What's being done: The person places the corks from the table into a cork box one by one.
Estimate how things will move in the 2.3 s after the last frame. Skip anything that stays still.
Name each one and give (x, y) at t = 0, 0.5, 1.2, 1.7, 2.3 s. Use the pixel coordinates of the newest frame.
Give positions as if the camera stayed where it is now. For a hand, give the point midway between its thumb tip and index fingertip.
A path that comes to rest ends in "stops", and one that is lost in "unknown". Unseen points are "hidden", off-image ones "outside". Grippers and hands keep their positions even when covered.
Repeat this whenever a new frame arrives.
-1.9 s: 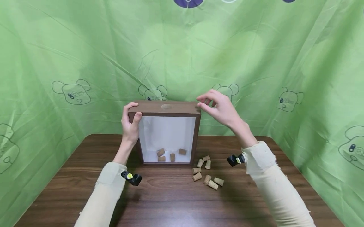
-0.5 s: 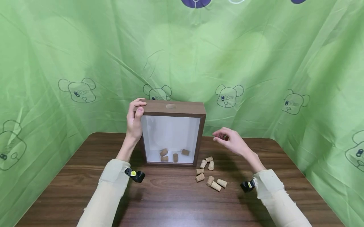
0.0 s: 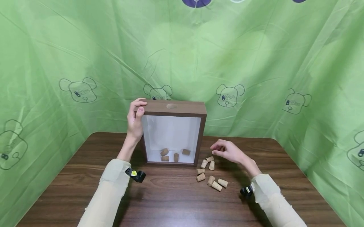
tan wine cork: (210, 159) (210, 159) (210, 157) (214, 145) (218, 131)
right hand: (212, 152) (210, 157) (210, 156) (215, 145) (221, 131)

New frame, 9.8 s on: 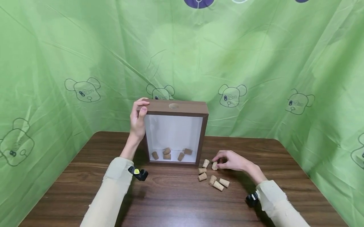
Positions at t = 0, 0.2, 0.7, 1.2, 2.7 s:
tan wine cork: (214, 166) (215, 165) (216, 171) (218, 170) (224, 139)
right hand: (214, 165) (215, 164) (215, 171) (219, 171) (225, 140)

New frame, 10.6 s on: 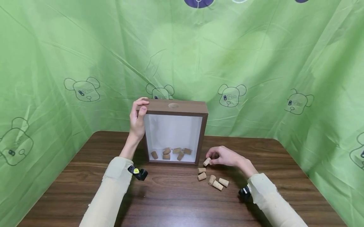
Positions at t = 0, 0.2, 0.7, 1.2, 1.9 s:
tan wine cork: (207, 161) (209, 158) (212, 152) (216, 143) (221, 128)
right hand: (207, 162) (209, 159) (213, 152) (218, 144) (223, 129)

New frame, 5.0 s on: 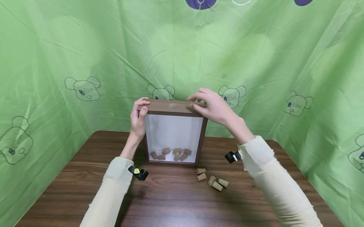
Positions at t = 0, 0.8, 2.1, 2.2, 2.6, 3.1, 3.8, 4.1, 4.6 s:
tan wine cork: (224, 183) (224, 183) (224, 183) (224, 183) (224, 183) (224, 183) (224, 183) (224, 183) (223, 175)
right hand: (189, 103) (213, 111) (219, 149) (218, 153) (217, 168) (217, 181) (219, 182) (220, 183) (220, 175)

